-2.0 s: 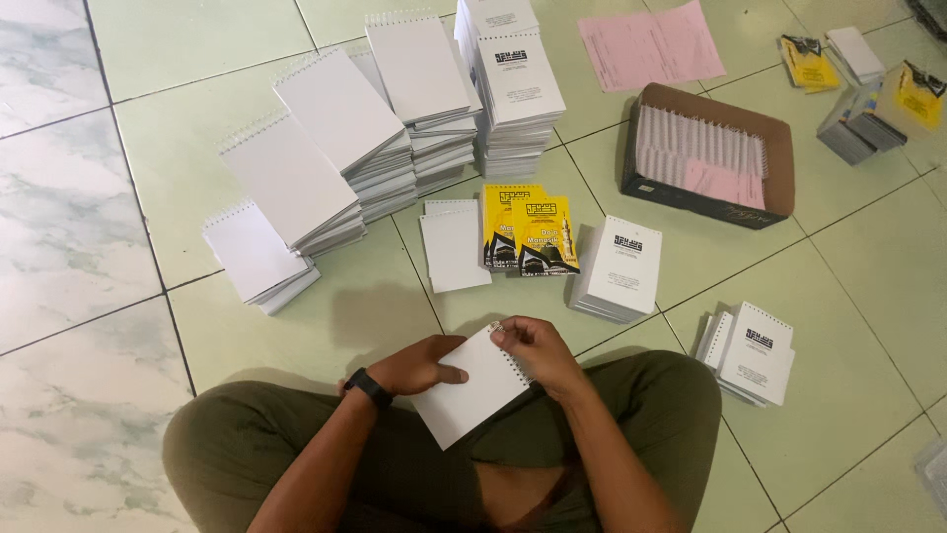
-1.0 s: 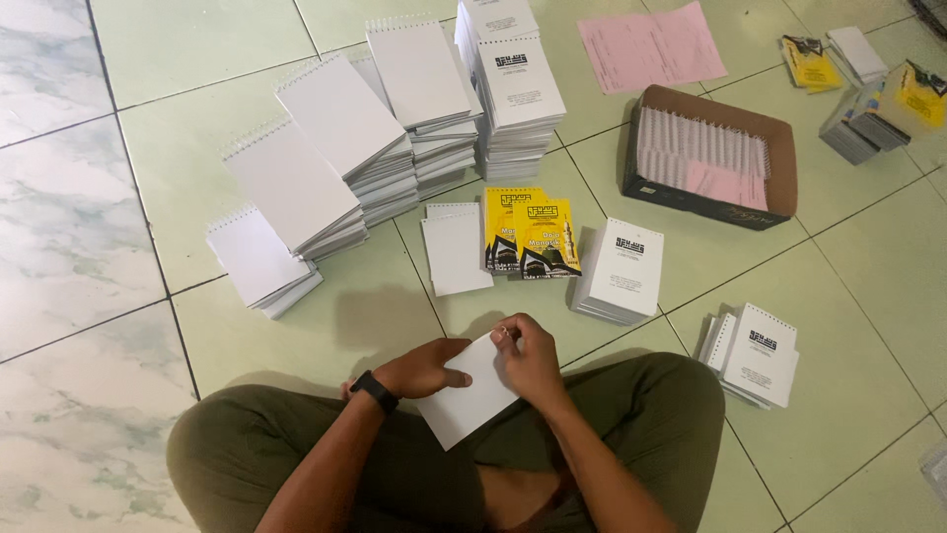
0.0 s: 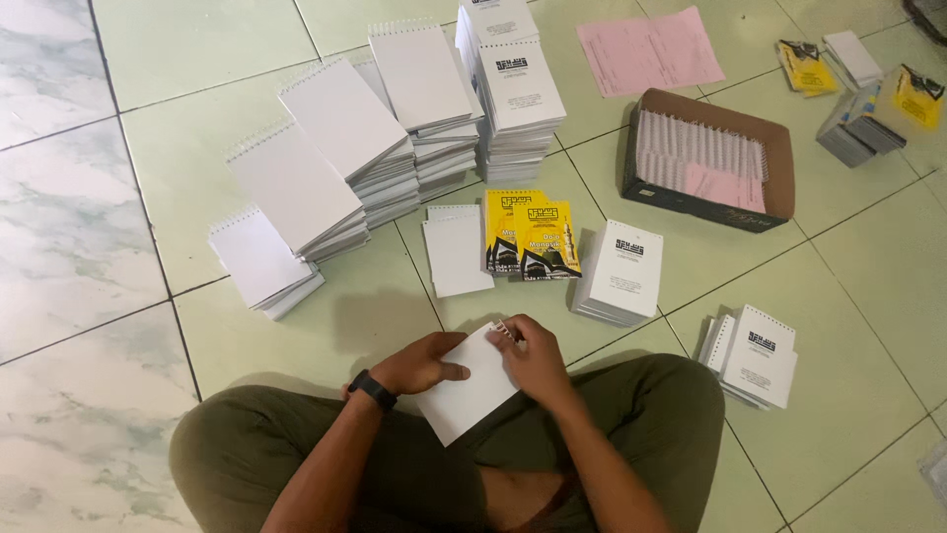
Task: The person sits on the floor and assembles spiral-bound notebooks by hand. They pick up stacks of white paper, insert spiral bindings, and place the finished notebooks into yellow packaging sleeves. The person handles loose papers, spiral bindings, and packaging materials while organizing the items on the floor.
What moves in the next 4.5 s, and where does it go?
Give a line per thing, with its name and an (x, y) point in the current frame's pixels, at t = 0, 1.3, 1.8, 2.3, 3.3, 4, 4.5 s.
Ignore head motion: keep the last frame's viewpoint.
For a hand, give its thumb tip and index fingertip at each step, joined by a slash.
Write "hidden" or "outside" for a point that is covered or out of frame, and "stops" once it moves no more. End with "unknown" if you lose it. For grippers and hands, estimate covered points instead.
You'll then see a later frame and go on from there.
white spiral notebook: (468, 385) (464, 377) (466, 376) (462, 367) (463, 364) (466, 372) (467, 379)
left hand: (472, 369)/(480, 341) (466, 362)/(474, 337) (468, 362)/(473, 338) (463, 354)/(471, 334) (460, 352)/(468, 332) (469, 360)/(472, 341) (470, 367)/(478, 346)

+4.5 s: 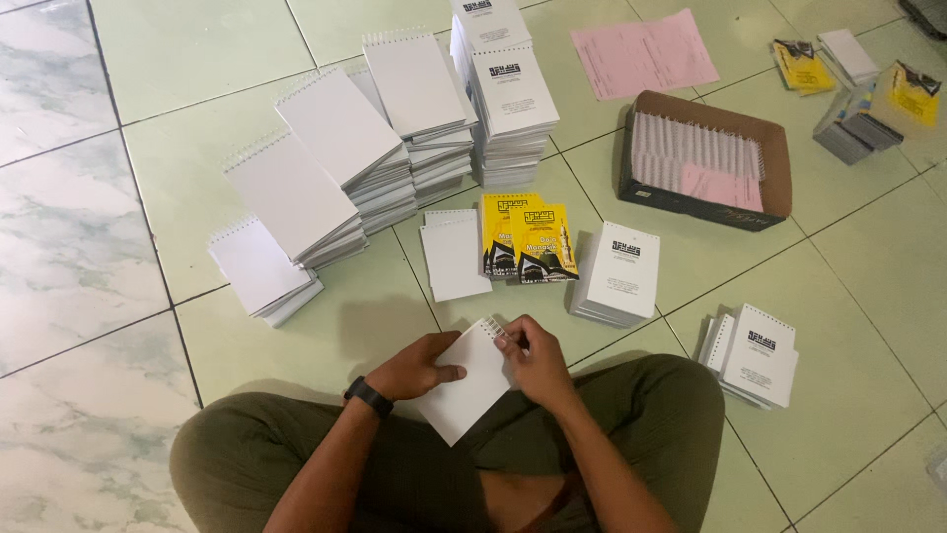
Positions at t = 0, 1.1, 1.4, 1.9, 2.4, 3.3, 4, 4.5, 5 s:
white spiral notebook: (466, 382) (467, 387) (468, 388) (475, 375) (479, 405) (500, 452) (522, 443) (498, 464) (496, 468)
left hand: (469, 369)/(477, 349) (473, 373)/(475, 344) (472, 372)/(479, 346) (468, 370)/(473, 351) (482, 422)/(489, 416) (506, 478)/(509, 478) (456, 449)/(496, 424) (477, 469)/(467, 456) (475, 468)/(463, 453)
right hand: (500, 339)/(504, 338) (490, 347)/(503, 344) (493, 348)/(500, 335) (498, 351)/(503, 336) (563, 424)/(572, 406) (611, 480)/(631, 473) (561, 432)/(560, 417) (532, 437)/(529, 417) (520, 427)/(529, 420)

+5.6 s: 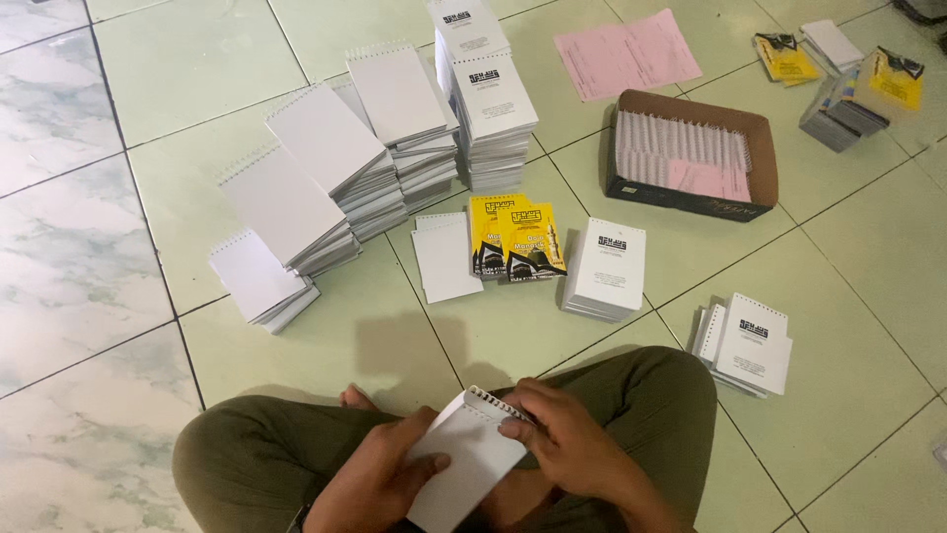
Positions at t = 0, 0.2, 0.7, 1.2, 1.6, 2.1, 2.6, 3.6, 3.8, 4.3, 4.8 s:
white spiral notebook: (465, 462) (468, 463) (463, 461) (469, 474) (460, 472) (424, 450) (335, 419) (251, 275) stops
punched paper stack with printed logo: (753, 338) (753, 338) (753, 338) (753, 338) (753, 338) (753, 338) (753, 338) (753, 338) (753, 338) (759, 338) (774, 325)
left hand: (447, 456)/(435, 450) (455, 464)/(448, 447) (451, 460)/(438, 450) (454, 474)/(439, 463) (446, 472)/(428, 462) (404, 448)/(390, 441) (315, 405)/(286, 376) (250, 293)/(231, 315) (249, 299)/(237, 301) (238, 289)/(235, 292) (213, 293)/(184, 303)
right hand: (503, 420)/(499, 419) (505, 423)/(506, 425) (499, 436)/(513, 422) (486, 420)/(496, 419) (475, 417)/(487, 416) (457, 414)/(471, 415) (457, 387)/(451, 361) (514, 364)/(504, 350) (664, 339)/(662, 316) (726, 380)/(740, 341) (793, 365)/(779, 333)

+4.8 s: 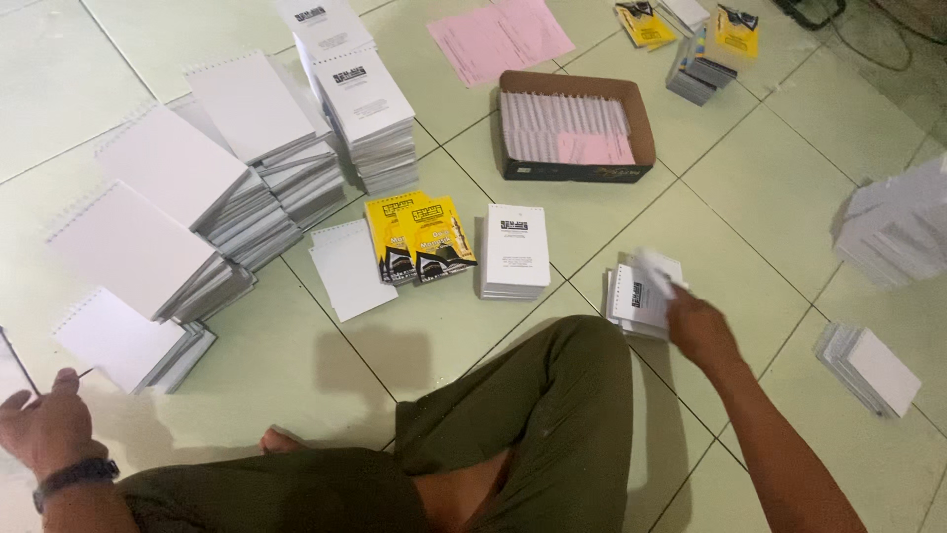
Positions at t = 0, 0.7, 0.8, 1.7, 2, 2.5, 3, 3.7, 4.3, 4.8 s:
punched paper stack with printed logo: (661, 278) (372, 411) (366, 408) (389, 322) (386, 319) (297, 324) (318, 343) (256, 348) (256, 343) (251, 350)
yellow printed cover: (440, 238) (440, 238) (440, 238) (440, 238) (440, 238) (434, 235) (426, 233) (292, 341) stops
left hand: (66, 369)/(27, 388) (364, 397)/(360, 379) (358, 393)/(350, 371) (371, 329)/(348, 308) (370, 331)/(357, 314) (297, 325)/(277, 306) (313, 339)/(308, 325) (256, 338)/(243, 328) (253, 341)/(246, 342) (248, 342)/(245, 343)
right hand: (680, 313)/(666, 285) (390, 469)/(374, 426) (380, 443)/(390, 363) (403, 330)/(404, 322) (406, 328)/(407, 323) (427, 282)/(418, 249) (424, 267)/(421, 265) (336, 334)/(320, 311) (330, 302)/(334, 305) (332, 297)/(337, 301)

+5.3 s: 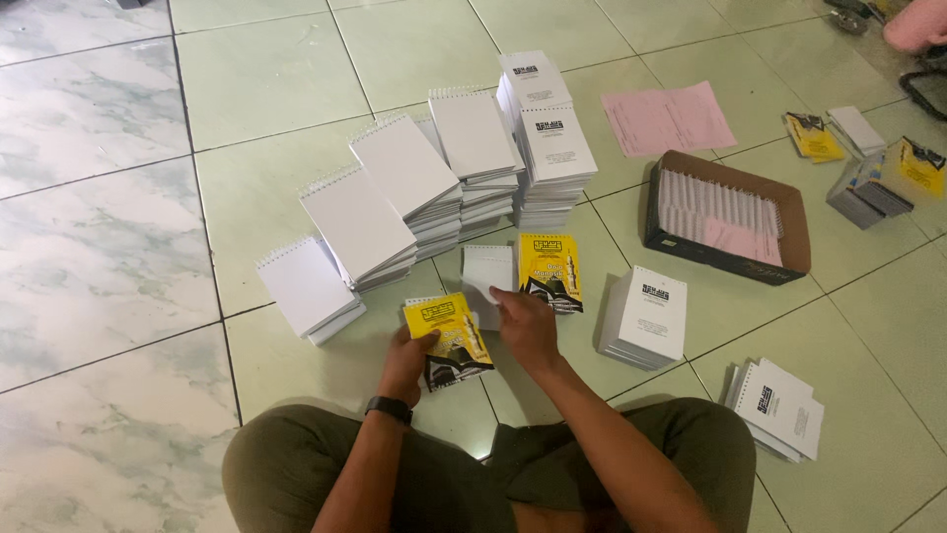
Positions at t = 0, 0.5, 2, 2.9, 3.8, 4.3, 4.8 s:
punched paper stack with printed logo: (442, 335) (478, 347) (525, 358) (526, 372) (539, 351) (494, 307) (419, 320)
blank white cover sheet: (487, 286) (474, 342) (523, 356) (524, 371) (536, 350) (489, 306) (416, 317)
bunch of white wire bindings: hidden (688, 225) (688, 225) (687, 221) (808, 184) (857, 190) (583, 343)
left hand: (445, 331)/(440, 327) (473, 328)/(469, 317) (527, 357)/(515, 344) (525, 366)/(513, 352) (539, 347)/(532, 335) (493, 310)/(485, 300) (423, 313)/(409, 306)
right hand: (501, 304)/(491, 297) (489, 354)/(522, 321) (732, 235)/(742, 233) (683, 228)/(699, 227) (804, 184)/(829, 179) (833, 195)/(856, 189) (589, 342)/(596, 316)

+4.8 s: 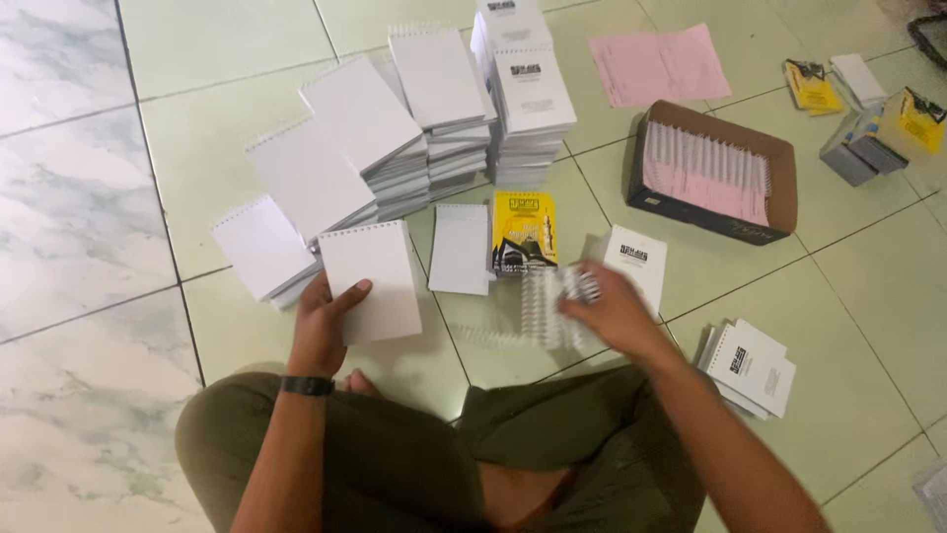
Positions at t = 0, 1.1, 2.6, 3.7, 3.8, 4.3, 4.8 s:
punched paper stack with printed logo: (371, 284) (290, 269) (274, 264) (349, 282) (364, 292) (475, 362) (481, 369)
blank white cover sheet: (370, 281) (285, 269) (269, 261) (349, 279) (364, 290) (475, 361) (481, 368)
bunch of white wire bindings: (545, 308) (441, 330) (341, 305) stops
single white wire binding: hidden (489, 345) (489, 345) (437, 314) (432, 311) (538, 315) (530, 335)
left hand: (375, 277)/(361, 270) (279, 270)/(274, 253) (262, 267)/(258, 256) (351, 278)/(338, 272) (366, 286)/(352, 282) (475, 354)/(470, 343) (485, 359)/(475, 357)
right hand: (555, 306)/(564, 279) (394, 319)/(401, 286) (410, 303)/(422, 291) (414, 328)/(405, 300) (439, 309)/(430, 294) (533, 320)/(528, 299) (527, 337)/(520, 330)

